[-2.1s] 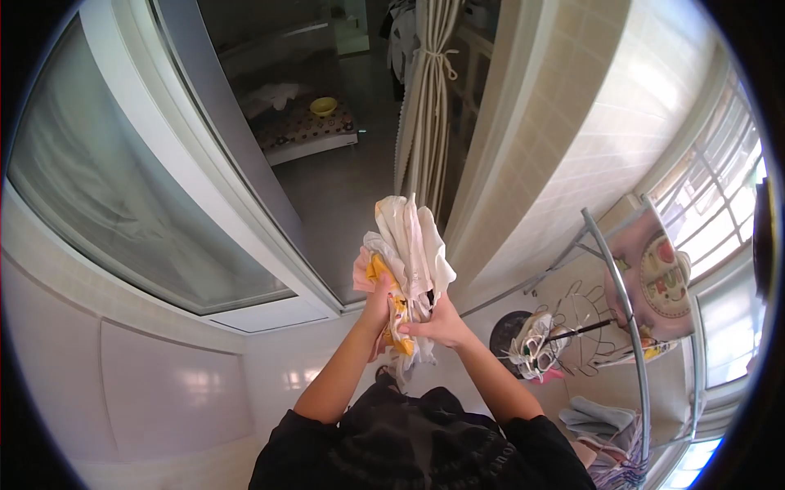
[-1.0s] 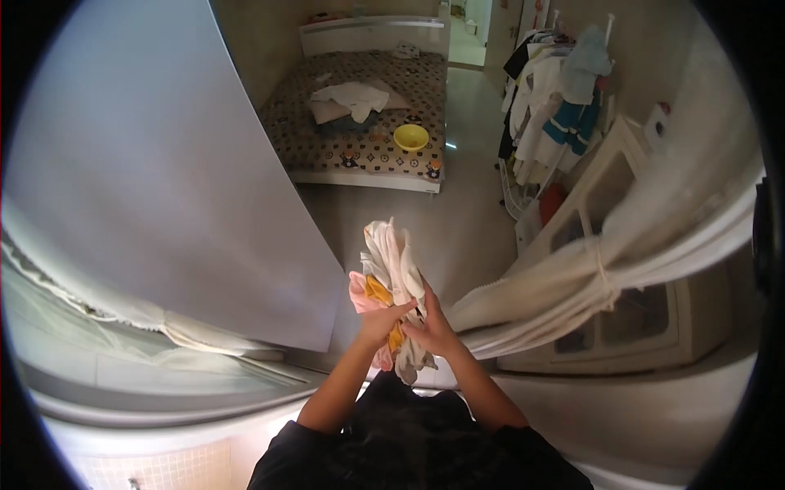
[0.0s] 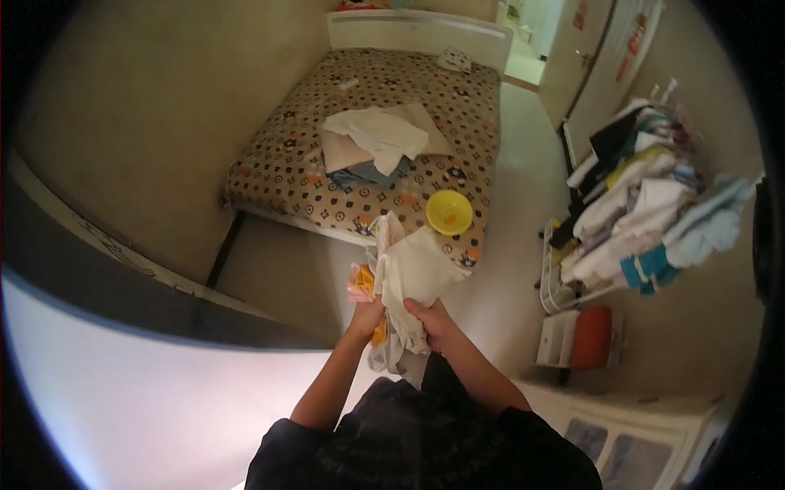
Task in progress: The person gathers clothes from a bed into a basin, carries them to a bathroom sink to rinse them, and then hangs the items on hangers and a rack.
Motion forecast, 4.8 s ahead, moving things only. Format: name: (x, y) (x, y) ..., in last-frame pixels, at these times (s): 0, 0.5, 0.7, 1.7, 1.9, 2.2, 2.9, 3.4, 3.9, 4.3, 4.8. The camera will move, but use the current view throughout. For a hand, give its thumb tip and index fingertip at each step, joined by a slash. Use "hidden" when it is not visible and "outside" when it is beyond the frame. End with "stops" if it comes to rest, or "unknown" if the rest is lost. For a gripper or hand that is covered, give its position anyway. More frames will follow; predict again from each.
bundle of white, pink and orange clothes: (402, 284) (367, 191) (365, 167) (363, 125) (364, 131) stops
yellow duck basin: (449, 212) (449, 212) (449, 212) (449, 212) (449, 212) (449, 212) (449, 212) (455, 212) (503, 180) (564, 184) (564, 136)
left hand: (388, 285)/(384, 273) (354, 197)/(358, 198) (359, 169)/(353, 165) (354, 120)/(347, 117) (356, 142)/(355, 131) (362, 143)/(361, 132) (409, 230)/(416, 220) (421, 210)/(423, 207) (482, 164)/(482, 165) (535, 169)/(535, 181) (537, 130)/(539, 142)
right hand: (405, 300)/(404, 282) (371, 190)/(376, 186) (372, 167)/(375, 167) (364, 125)/(376, 131) (363, 136)/(377, 140) (400, 174)/(406, 180) (434, 246)/(432, 252) (451, 235)/(451, 236) (508, 220)/(507, 218) (578, 218)/(577, 218) (592, 156)/(581, 156)

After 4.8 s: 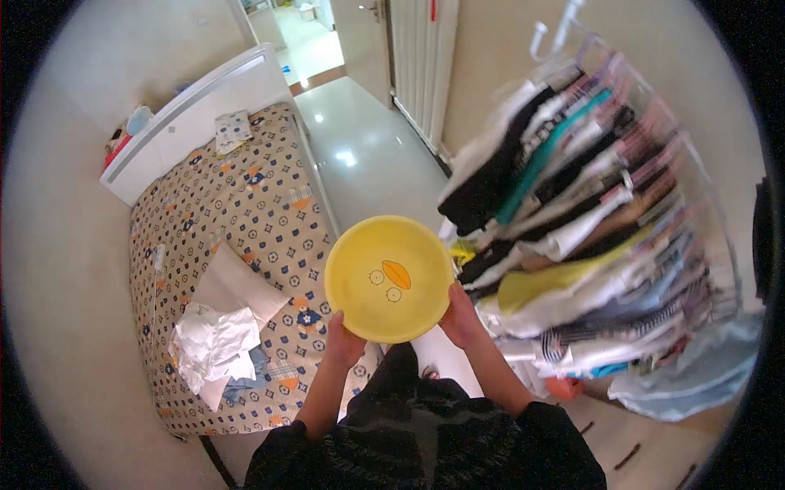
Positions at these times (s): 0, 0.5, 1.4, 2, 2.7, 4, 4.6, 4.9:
yellow duck basin: (389, 278) (331, 141) (318, 40) (314, 13) (295, 1) outside stops
left hand: (342, 305)/(360, 294) (293, 168)/(310, 169) (296, 54)/(303, 63) (296, 23)/(302, 28) (282, 6)/(285, 11) outside stops
right hand: (453, 282)/(435, 270) (384, 134)/(370, 142) (347, 29)/(342, 40) (335, 7)/(332, 13) outside/(309, 2) outside stops

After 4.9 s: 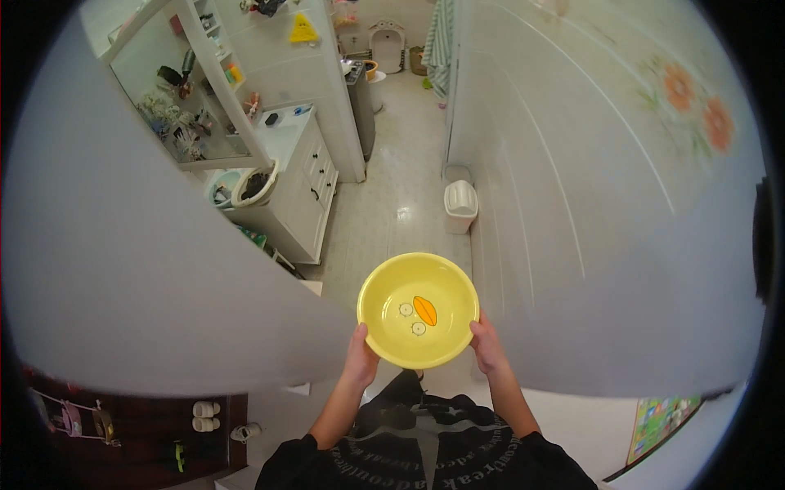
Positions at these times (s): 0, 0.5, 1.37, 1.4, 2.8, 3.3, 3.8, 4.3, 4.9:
yellow duck basin: (418, 310) (406, 190) (329, 116) (326, 114) (277, 129) (277, 138) (276, 138) (255, 153) (219, 198)
light blue basin: (224, 189) (224, 189) (224, 189) (224, 189) (224, 189) (222, 200) (213, 190) (218, 180) (223, 170)
small peach garment: hidden hidden (221, 188) (221, 188) (221, 188) (219, 200) (209, 190) (220, 176) (228, 165)
left hand: (360, 321)/(380, 312) (362, 211)/(377, 210) (310, 140)/(317, 142) (308, 138)/(314, 140) (241, 194)/(249, 202) (240, 206)/(239, 204) (231, 198)/(228, 195) (244, 193)/(245, 198) (253, 184)/(253, 193)
right hand: (471, 319)/(467, 300) (452, 193)/(445, 187) (357, 112)/(354, 114) (353, 110)/(350, 112) (294, 120)/(291, 123) (294, 126)/(290, 130) (293, 127)/(288, 130) (269, 141)/(267, 148) (235, 190)/(234, 196)

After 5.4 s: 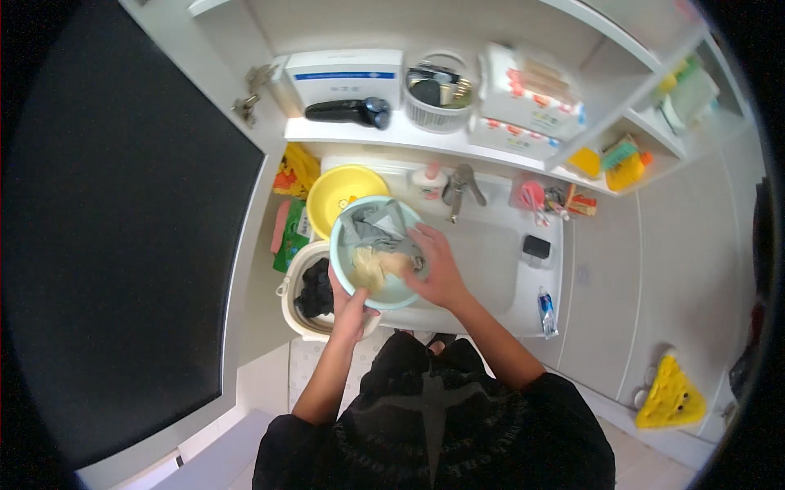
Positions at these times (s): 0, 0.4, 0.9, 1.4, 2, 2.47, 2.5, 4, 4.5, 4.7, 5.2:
light blue basin: (380, 252) (433, 264) (458, 284) (442, 279) (373, 287) (304, 332) (304, 335) (300, 371) (288, 389) (281, 397) (274, 441)
cream collapsible basin: (319, 292) (319, 292) (319, 292) (319, 292) (319, 292) (319, 292) (319, 292) (333, 303) (334, 310) (331, 321) (304, 373)
small peach garment: (392, 262) (406, 270) (423, 279) (437, 288) (388, 300) (320, 342) (319, 346) (315, 375) (302, 395) (294, 401) (284, 439)
left hand: (367, 289)/(340, 257) (432, 300)/(406, 254) (451, 324)/(446, 279) (422, 313)/(391, 276) (350, 323)/(356, 309) (292, 372)/(294, 347) (290, 375)/(293, 350) (304, 408)/(304, 387) (294, 423)/(289, 400) (289, 430)/(284, 407) (302, 463)/(292, 446)
right hand: (411, 265)/(418, 228) (409, 267)/(430, 236) (431, 262)/(425, 262) (434, 287)/(440, 250) (401, 304)/(393, 280) (368, 291)/(359, 270) (363, 295)/(352, 273) (383, 287)/(382, 257) (385, 301)/(383, 279) (381, 305)/(380, 284) (350, 339)/(336, 320)

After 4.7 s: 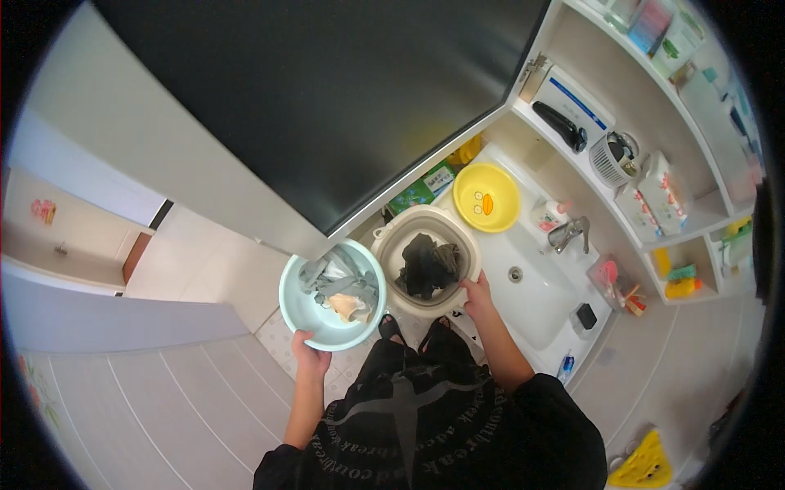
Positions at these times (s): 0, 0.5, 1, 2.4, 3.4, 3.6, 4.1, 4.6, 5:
light blue basin: (332, 294) (281, 330) (241, 331) (154, 190) (162, 113) (162, 104) (164, 86) (160, 92) (161, 82)
cream collapsible basin: (427, 260) (386, 276) (327, 265) (229, 158) (235, 107) (227, 99) (224, 85) (206, 91) (208, 77)
small peach garment: (345, 305) (297, 334) (252, 332) (160, 190) (165, 113) (165, 104) (166, 86) (163, 91) (164, 81)
left hand: (308, 331)/(314, 308) (283, 372)/(281, 351) (245, 365)/(243, 349) (140, 208)/(150, 206) (149, 123)/(157, 122) unknown
right hand: (460, 279)/(466, 263) (416, 289)/(414, 267) (322, 273)/(321, 256) (202, 140)/(211, 131) (216, 85)/(223, 81) (208, 77)/(215, 74) (206, 66)/(211, 63) (192, 72)/(196, 70) (194, 61)/(198, 59)

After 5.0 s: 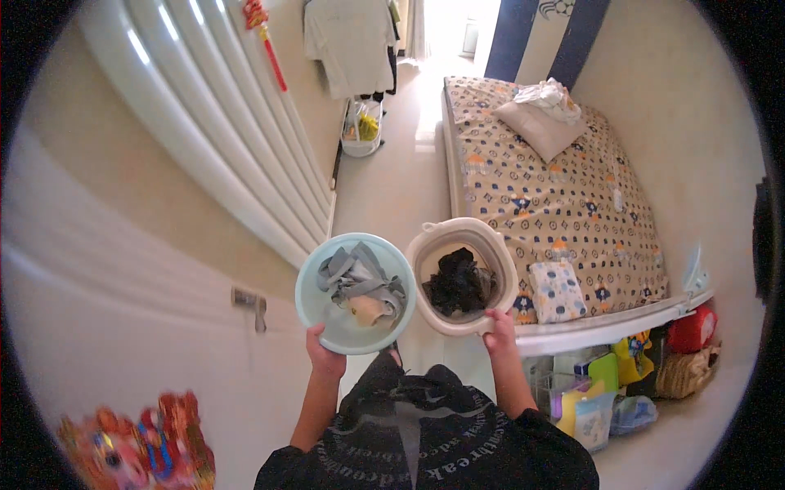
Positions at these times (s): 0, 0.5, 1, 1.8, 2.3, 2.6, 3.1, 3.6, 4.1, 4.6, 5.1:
light blue basin: (356, 293) (377, 162) (390, 93) (423, 38) (439, 28) (443, 28) (444, 34) (453, 27) (449, 12) (437, 2) outside
cream collapsible basin: (461, 276) (482, 193) (466, 102) (474, 81) (479, 82) (479, 84) (473, 101) (477, 98) (470, 22) hidden hidden
small peach garment: (368, 309) (383, 174) (396, 101) (426, 43) (440, 31) (443, 30) (444, 35) (453, 29) (450, 13) outside outside
left hand: (314, 322)/(325, 304) (343, 171)/(355, 167) (363, 94)/(371, 98) (405, 32)/(410, 38) (422, 21)/(427, 27) (428, 21)/(433, 27) (433, 24)/(436, 31) (440, 18)/(444, 25) (437, 7)/(441, 12) outside/(430, 4) outside
right hand: (486, 308)/(497, 296) (497, 226)/(506, 222) (484, 124)/(491, 123) (482, 91)/(489, 96) (481, 89)/(484, 93) (481, 89)/(483, 93) (478, 103)/(480, 108) (490, 98)/(490, 103) (477, 20)/(477, 21) outside outside

